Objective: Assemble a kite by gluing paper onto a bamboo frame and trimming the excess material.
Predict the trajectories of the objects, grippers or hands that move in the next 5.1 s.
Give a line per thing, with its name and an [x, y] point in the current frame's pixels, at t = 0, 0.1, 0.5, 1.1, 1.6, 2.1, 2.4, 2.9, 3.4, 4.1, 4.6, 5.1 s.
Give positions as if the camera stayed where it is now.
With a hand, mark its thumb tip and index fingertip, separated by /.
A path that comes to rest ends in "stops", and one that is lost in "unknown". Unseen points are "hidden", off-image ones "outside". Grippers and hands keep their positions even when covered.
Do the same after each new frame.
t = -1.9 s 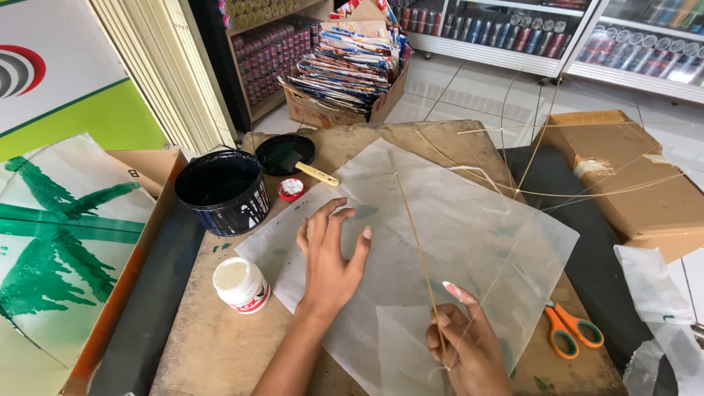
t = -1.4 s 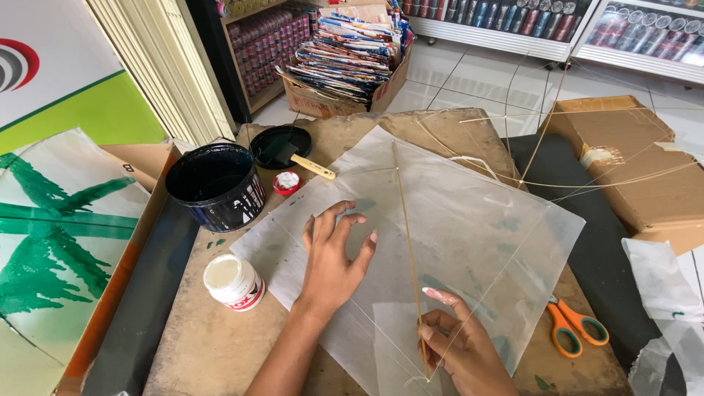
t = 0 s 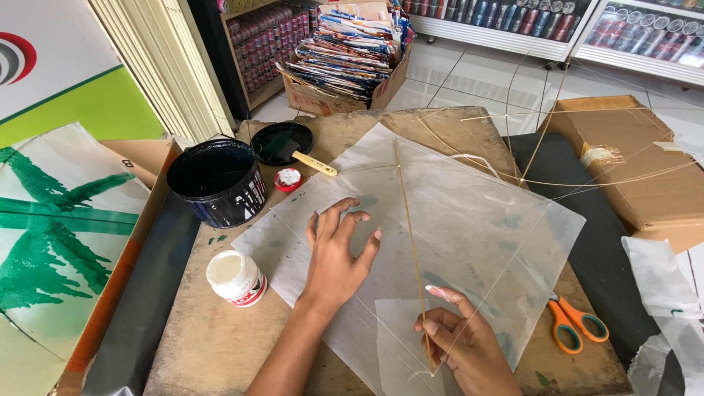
bamboo kite frame with string outline: [411, 240] [412, 240] [412, 241] [463, 206] [485, 188] [440, 195] [436, 183] [435, 176] [434, 203] [403, 236] stops
left hand: [375, 235]/[369, 222] [376, 235]/[370, 223] [377, 236]/[370, 223] [368, 225]/[360, 211] [263, 221]/[283, 198] [315, 207]/[296, 189] [343, 210]/[299, 185] [386, 240]/[387, 225] [370, 267]/[329, 229] [329, 264]/[291, 227] [284, 276]/[288, 251] [235, 292]/[208, 244]
right hand: [429, 320]/[427, 292] [429, 319]/[427, 291] [428, 320]/[427, 292] [460, 318]/[465, 264] [483, 323]/[492, 262] [450, 330]/[450, 284] [430, 318]/[444, 266] [419, 316]/[430, 263] [426, 323]/[427, 278] [412, 321]/[415, 280] [328, 289]/[320, 259] [275, 290]/[247, 272]

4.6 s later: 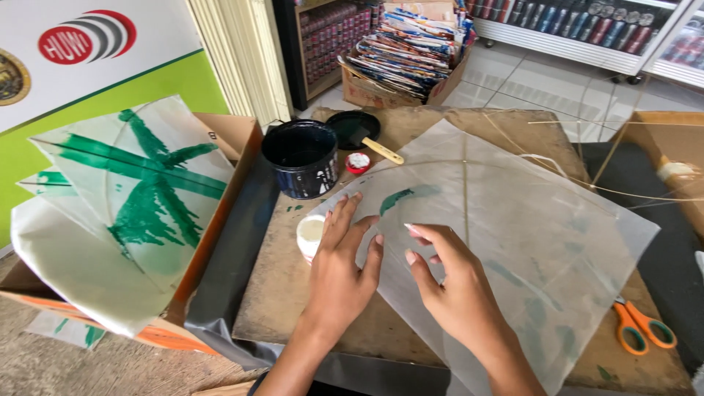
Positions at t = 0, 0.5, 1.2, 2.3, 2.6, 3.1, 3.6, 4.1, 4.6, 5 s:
left hand: [378, 238]/[379, 219] [325, 250]/[308, 205] [324, 252]/[318, 218] [425, 291]/[419, 261] [469, 338]/[461, 318] [473, 346]/[460, 335] [443, 343]/[438, 332] [441, 353]/[426, 344] [439, 348]/[439, 324] [446, 335]/[432, 332]
right hand: [414, 256]/[408, 229] [358, 253]/[333, 235] [319, 216]/[331, 255] [548, 272]/[480, 243] [572, 299]/[497, 275] [540, 319]/[486, 299] [554, 334]/[497, 313] [536, 330]/[488, 309] [537, 333]/[489, 304] [500, 354]/[466, 308]

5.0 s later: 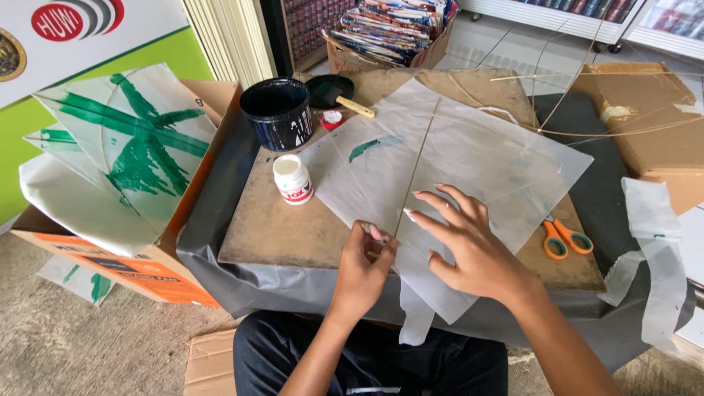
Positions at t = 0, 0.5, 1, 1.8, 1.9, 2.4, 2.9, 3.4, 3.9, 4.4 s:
bamboo kite frame with string outline: [418, 163] [420, 154] [420, 149] [419, 151] [420, 151] [422, 153] [424, 151] [433, 139] [432, 125] [427, 121]
left hand: [394, 244]/[382, 242] [396, 235]/[378, 246] [390, 231]/[385, 236] [388, 228]/[378, 237] [386, 230]/[371, 240] [378, 238]/[363, 246] [380, 237]/[366, 244] [401, 205]/[388, 212] [414, 176]/[418, 171] [406, 173]/[405, 156]
right hand: [436, 254]/[407, 217] [415, 230]/[407, 195] [416, 234]/[400, 190] [408, 235]/[391, 189] [414, 219]/[399, 180] [410, 219]/[397, 176] [405, 225]/[396, 178] [425, 196]/[419, 164] [447, 160]/[431, 147] [444, 164]/[430, 147]

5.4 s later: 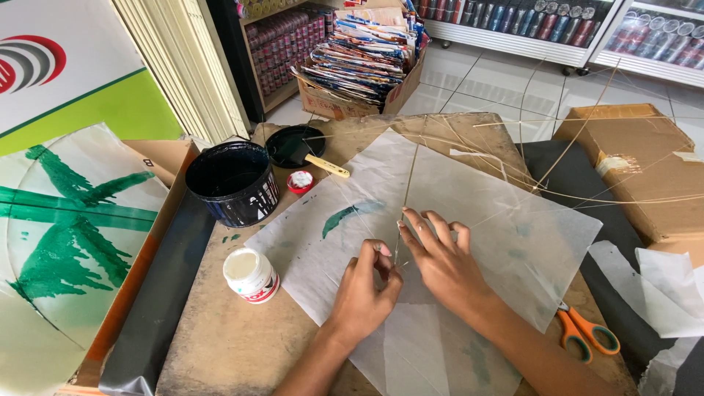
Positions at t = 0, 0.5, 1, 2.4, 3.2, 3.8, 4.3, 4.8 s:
bamboo kite frame with string outline: [409, 183] [405, 183] [404, 185] [409, 185] [404, 194] [400, 202] stops
left hand: [394, 273]/[388, 258] [393, 274]/[388, 263] [394, 275]/[390, 263] [392, 278]/[387, 270] [386, 296]/[381, 287] [377, 313]/[368, 305] [371, 319]/[367, 311] [373, 311]/[362, 307]
right hand: [423, 247]/[402, 228] [442, 236]/[410, 216] [434, 250]/[404, 228] [436, 230]/[400, 211] [448, 246]/[402, 221] [430, 227]/[395, 209] [446, 248]/[385, 235] [441, 274]/[378, 270]

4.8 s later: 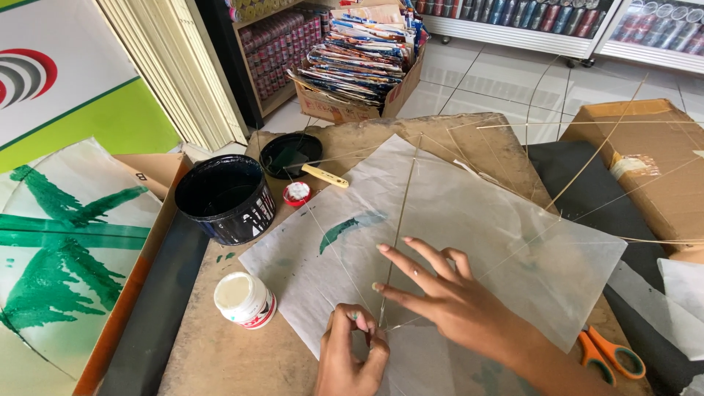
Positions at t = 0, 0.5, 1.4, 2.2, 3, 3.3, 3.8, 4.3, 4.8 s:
left hand: [375, 337]/[364, 333] [381, 331]/[363, 335] [368, 333]/[353, 340] [365, 357]/[350, 353] [379, 330]/[360, 339] [341, 317]/[333, 327] [191, 320]/[210, 318] [206, 316]/[201, 311] [211, 318]/[209, 311]
right hand: [449, 293]/[380, 292] [454, 279]/[386, 270] [449, 277]/[384, 271] [459, 253]/[402, 232] [452, 250]/[417, 230] [411, 262]/[389, 240] [249, 296]/[243, 297] [213, 283]/[270, 294] [223, 287]/[281, 302]

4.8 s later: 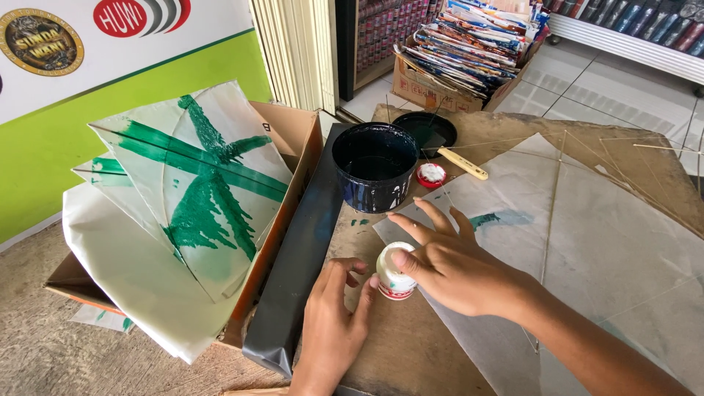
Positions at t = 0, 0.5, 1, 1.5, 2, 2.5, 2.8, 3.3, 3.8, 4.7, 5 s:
bamboo kite frame with string outline: [550, 225] [550, 225] [550, 225] [550, 225] [554, 235] [553, 239] [549, 242] [549, 242] [556, 249] [576, 278] [572, 273]
left hand: [375, 280]/[366, 272] [379, 279]/[371, 272] [409, 287]/[399, 278] [534, 351]/[512, 328] [537, 355]/[529, 330] [542, 375]/[534, 361] [531, 303]/[516, 296] [519, 228]/[522, 218] [532, 228]/[522, 215] [552, 267]/[543, 244] [544, 272]/[539, 243]
right hand: [394, 254]/[441, 282] [394, 249]/[447, 278] [503, 212]/[427, 250] [683, 249]/[567, 261] outside/[601, 276] [593, 282]/[552, 252] [585, 263]/[550, 230] [588, 256]/[560, 229] [584, 261]/[562, 223] [611, 274]/[582, 227] [616, 291]/[555, 254]

